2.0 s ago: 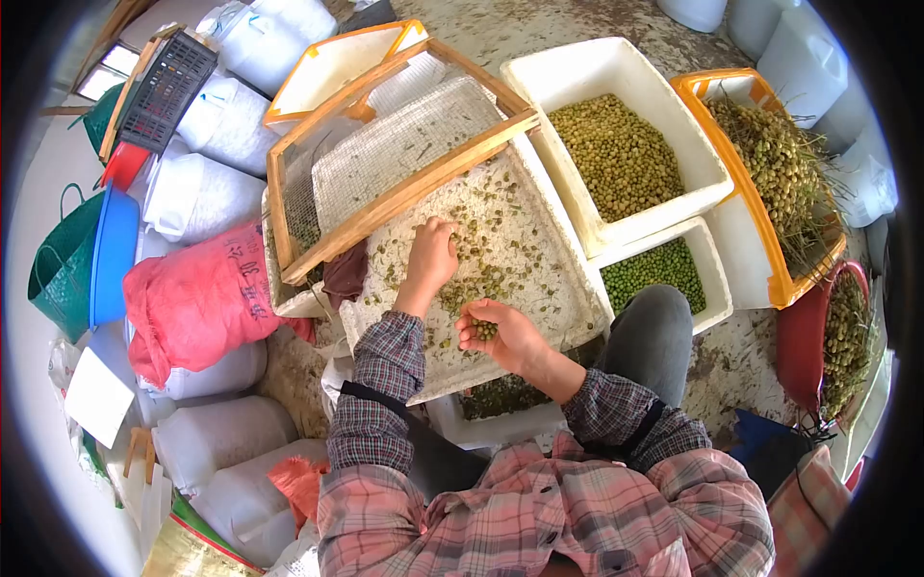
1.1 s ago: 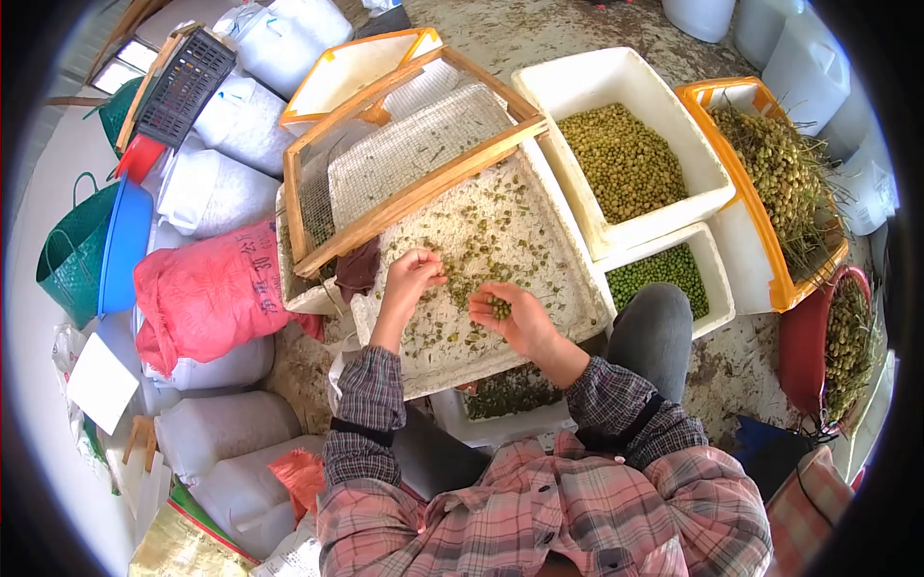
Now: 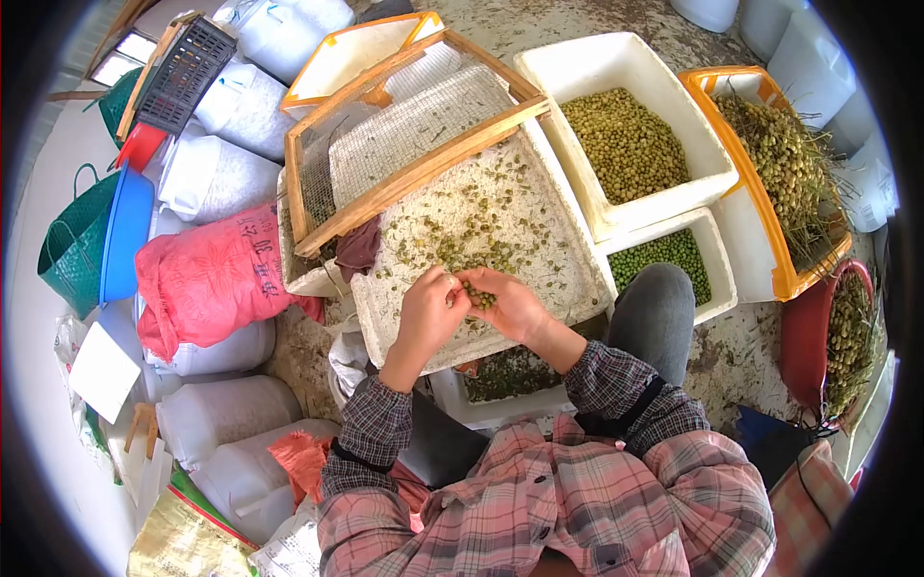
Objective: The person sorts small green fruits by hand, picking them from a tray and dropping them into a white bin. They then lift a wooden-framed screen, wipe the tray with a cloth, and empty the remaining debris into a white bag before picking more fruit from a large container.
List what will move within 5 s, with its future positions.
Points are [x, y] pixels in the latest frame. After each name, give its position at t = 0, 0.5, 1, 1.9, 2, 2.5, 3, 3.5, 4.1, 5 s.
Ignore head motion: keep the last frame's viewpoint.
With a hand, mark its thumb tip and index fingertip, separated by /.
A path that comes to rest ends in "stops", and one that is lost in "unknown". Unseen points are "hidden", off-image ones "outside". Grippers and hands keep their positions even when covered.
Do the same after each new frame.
handful of small green fruits: [481, 296] [497, 279] [526, 255] [515, 259] [518, 268] hidden hidden hidden hidden hidden
left hand: [458, 291]/[455, 287] [463, 262]/[457, 275] [445, 193]/[450, 187] [491, 237]/[494, 236] [503, 249]/[506, 244] [503, 173]/[506, 172] [517, 151]/[512, 153] [452, 199]/[458, 204] [387, 227]/[388, 226] [424, 322]/[432, 320]
right hand: [475, 275]/[460, 280] [484, 276]/[481, 272] [526, 231]/[511, 236] [529, 227]/[500, 227] [525, 237]/[502, 237] [682, 247]/[680, 231] [623, 209]/[619, 204] [518, 207]/[514, 203] [445, 216]/[431, 209] [433, 311]/[428, 304]

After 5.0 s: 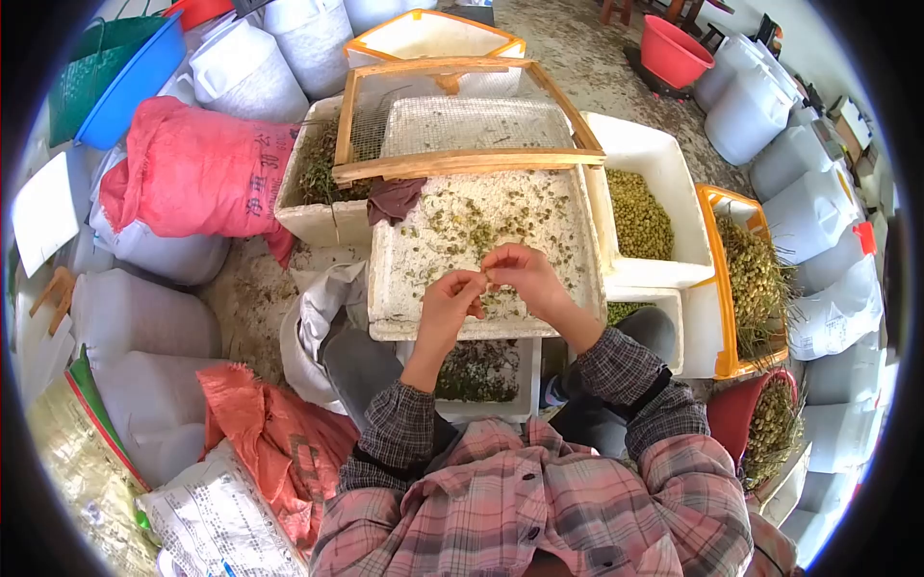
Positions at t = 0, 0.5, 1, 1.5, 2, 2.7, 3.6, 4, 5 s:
left hand: [475, 281]/[481, 282] [487, 300]/[483, 305] [443, 236]/[441, 236] [467, 239]/[466, 238] [477, 259]/[482, 265] [468, 294]/[462, 287] [495, 267]/[489, 264] [484, 254]/[488, 256] [534, 273]/[532, 267]
right hand: [490, 273]/[486, 266] [505, 293]/[498, 289] [509, 228]/[512, 239] [506, 241]/[501, 240] [491, 260]/[491, 256] [520, 282]/[515, 282] [510, 268]/[511, 266] [520, 253]/[521, 253] [543, 275]/[542, 273]

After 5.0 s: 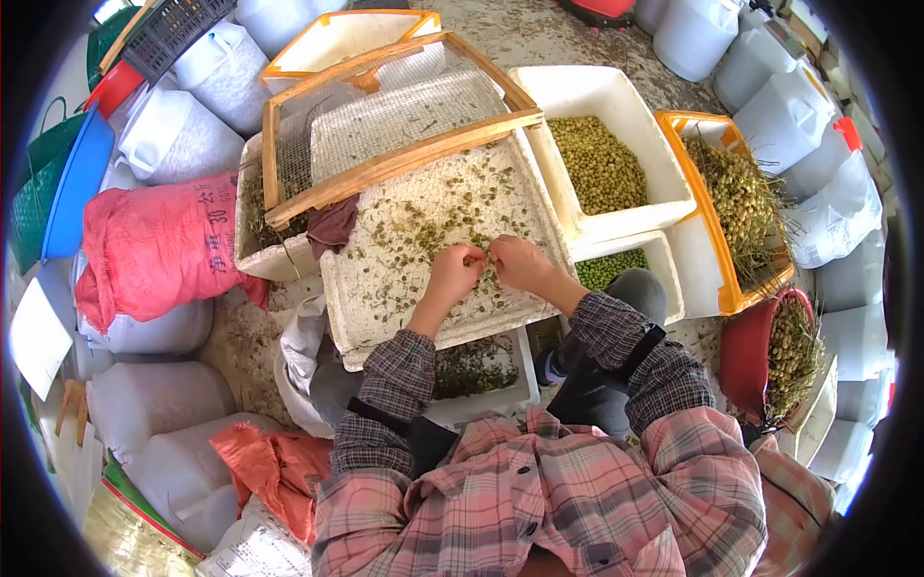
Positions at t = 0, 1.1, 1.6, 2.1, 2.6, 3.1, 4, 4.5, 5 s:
left hand: [488, 265]/[485, 257] [488, 260]/[482, 260] [482, 262]/[480, 256] [481, 256]/[476, 255] [468, 252]/[475, 254] [470, 253]/[475, 253] [470, 264]/[478, 268] [478, 272]/[482, 264] [522, 286]/[517, 247]
right hand: [500, 263]/[499, 260] [504, 254]/[500, 250] [495, 256]/[498, 252] [521, 244]/[524, 247] [529, 283]/[528, 276] [506, 267]/[502, 264] [482, 277]/[486, 276] [495, 256]/[477, 268] [496, 265]/[473, 268]

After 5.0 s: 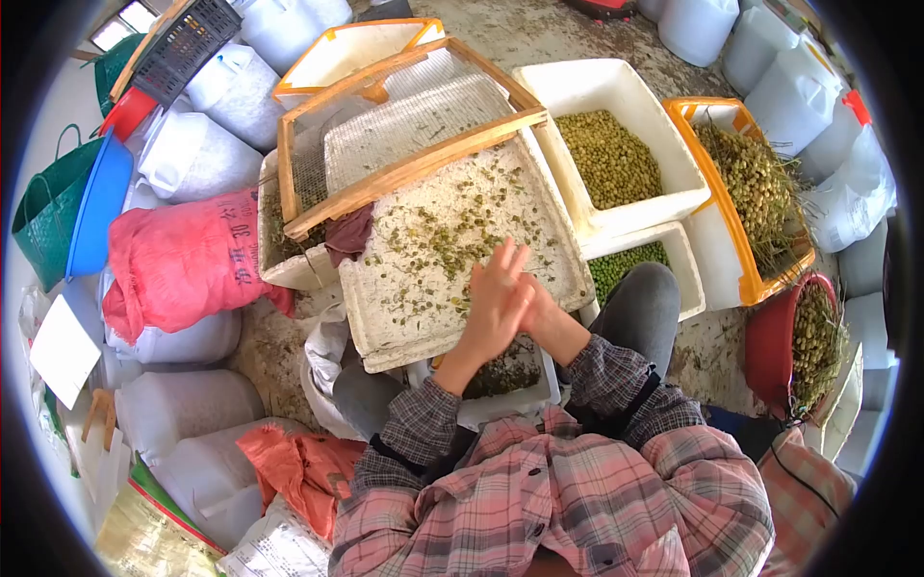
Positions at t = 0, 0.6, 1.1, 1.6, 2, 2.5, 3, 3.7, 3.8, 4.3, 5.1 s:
left hand: [527, 284]/[520, 245] [526, 248]/[527, 239] [543, 258]/[540, 257] [491, 290]/[494, 286] [493, 299]/[496, 293] [494, 299]/[498, 296] [483, 272]/[489, 269] [501, 268]/[498, 267] [498, 275]/[497, 272] [492, 287]/[494, 285] [478, 295]/[477, 294]
right hand: [505, 265]/[483, 269] [704, 220]/[695, 211] [654, 227]/[653, 208] [546, 256]/[541, 251] [549, 264]/[542, 256] [506, 302]/[503, 298] [532, 276]/[534, 273] [516, 257]/[509, 262] [507, 265]/[500, 269] [505, 279]/[504, 277] [494, 286]/[495, 288]

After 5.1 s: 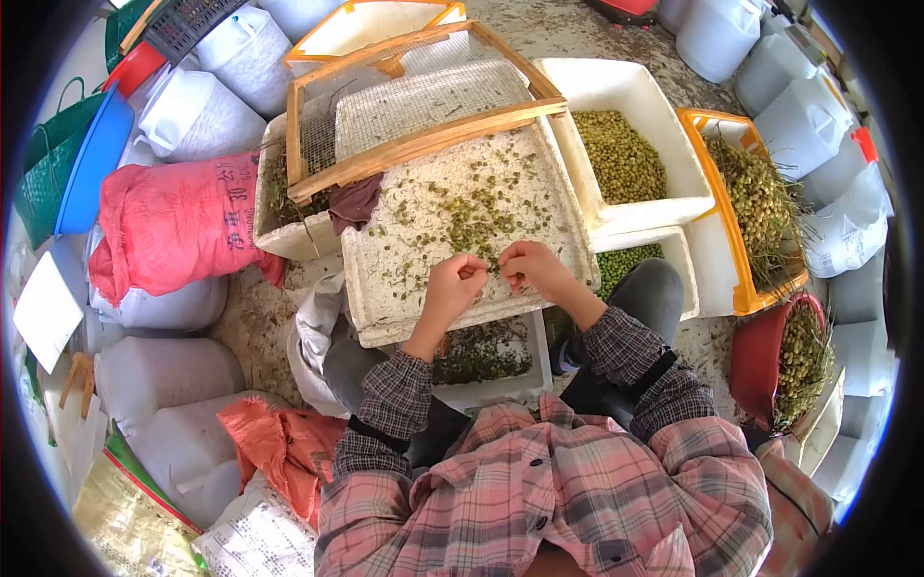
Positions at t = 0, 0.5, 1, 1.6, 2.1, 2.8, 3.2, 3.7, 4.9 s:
handful of small green fruits: hidden [503, 270] [508, 271] [515, 272] [488, 271] [523, 280] [520, 285] [507, 267] [509, 267]
left hand: [487, 274]/[486, 273] [487, 262]/[486, 254] [478, 282]/[476, 283] [460, 249]/[455, 243] [478, 259]/[472, 245] [465, 234]/[471, 230] [459, 238]/[459, 235] [482, 229]/[477, 226] [501, 253]/[499, 252]
right hand: [504, 266]/[504, 269] [501, 254]/[490, 257] [489, 275]/[483, 274] [508, 252]/[498, 258] [494, 247]/[473, 254] [525, 257]/[510, 266] [520, 262]/[506, 270] [506, 250]/[492, 249] [510, 247]/[495, 254]

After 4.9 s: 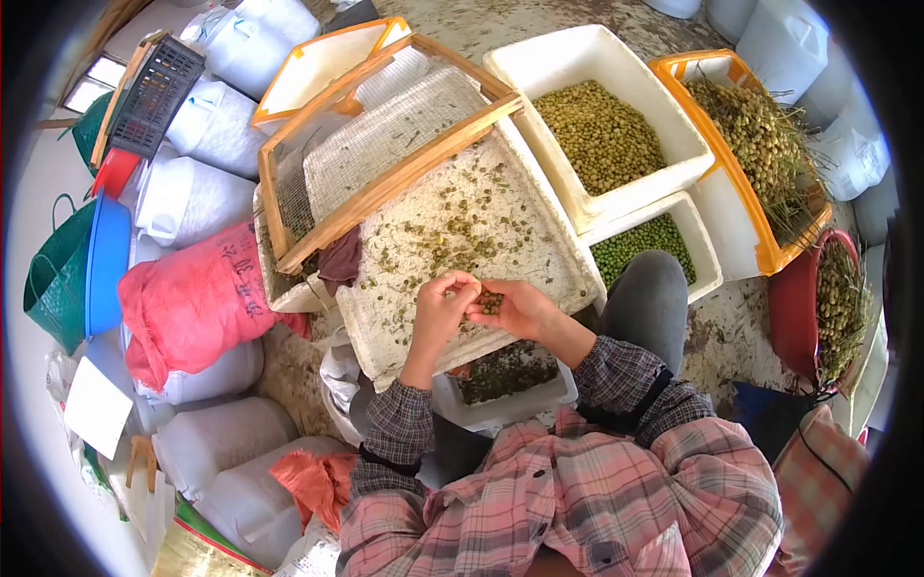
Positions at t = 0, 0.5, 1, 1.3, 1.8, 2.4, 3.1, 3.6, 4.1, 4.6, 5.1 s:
wooden-framed mesh screen: [372, 140] [372, 140] [372, 140] [372, 140] [372, 140] [372, 140] [372, 140] [372, 140] [372, 140] [372, 140] [354, 129]
maroon cloth: [339, 260] [339, 260] [339, 260] [339, 260] [339, 260] [339, 260] [339, 260] [339, 260] [338, 258] [332, 256] [313, 270]
handful of small green fruits: [489, 300] [513, 281] [495, 284] [506, 287] [511, 291] [529, 279] hidden hidden hidden hidden hidden
left hand: [477, 290]/[476, 288] [494, 240]/[490, 239] [470, 283]/[474, 286] [459, 316]/[456, 311] [437, 304]/[439, 295] [454, 253]/[452, 254] [414, 218]/[411, 206] [343, 274]/[335, 264] [334, 272]/[317, 261] [313, 261]/[309, 256] [292, 289]/[289, 274]
right hand: [487, 280]/[473, 290] [509, 256]/[500, 265] [480, 285]/[483, 286] [501, 274]/[493, 271] [501, 268]/[496, 280] [523, 254]/[516, 263] [680, 213]/[676, 204] [537, 319]/[526, 321] [514, 327]/[506, 345] [424, 150]/[434, 174] [400, 117]/[414, 128]

